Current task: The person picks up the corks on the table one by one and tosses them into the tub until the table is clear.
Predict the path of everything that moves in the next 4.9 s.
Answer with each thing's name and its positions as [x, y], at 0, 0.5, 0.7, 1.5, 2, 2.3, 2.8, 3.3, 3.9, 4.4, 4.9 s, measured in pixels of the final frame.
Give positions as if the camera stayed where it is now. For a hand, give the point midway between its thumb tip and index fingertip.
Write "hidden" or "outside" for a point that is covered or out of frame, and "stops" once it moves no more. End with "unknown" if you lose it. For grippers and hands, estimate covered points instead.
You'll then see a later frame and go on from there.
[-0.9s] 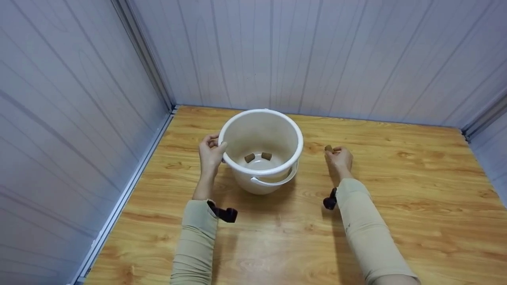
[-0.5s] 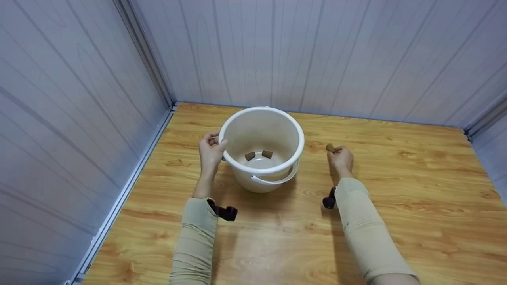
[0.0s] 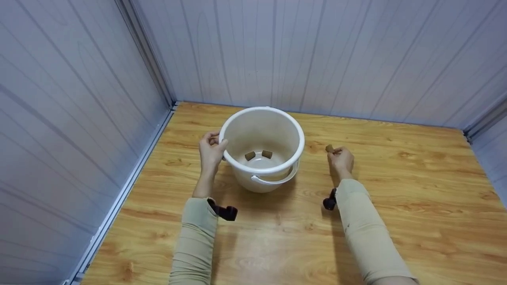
brown cork: [330, 149] [330, 149] [330, 149] [326, 147] [323, 147] [321, 148] [316, 149] [304, 141] [288, 135] [278, 133] hidden
right hand: [329, 151] [330, 151] [329, 151] [326, 150] [323, 149] [321, 150] [314, 150] [303, 143] [288, 136] [279, 135] [279, 135]

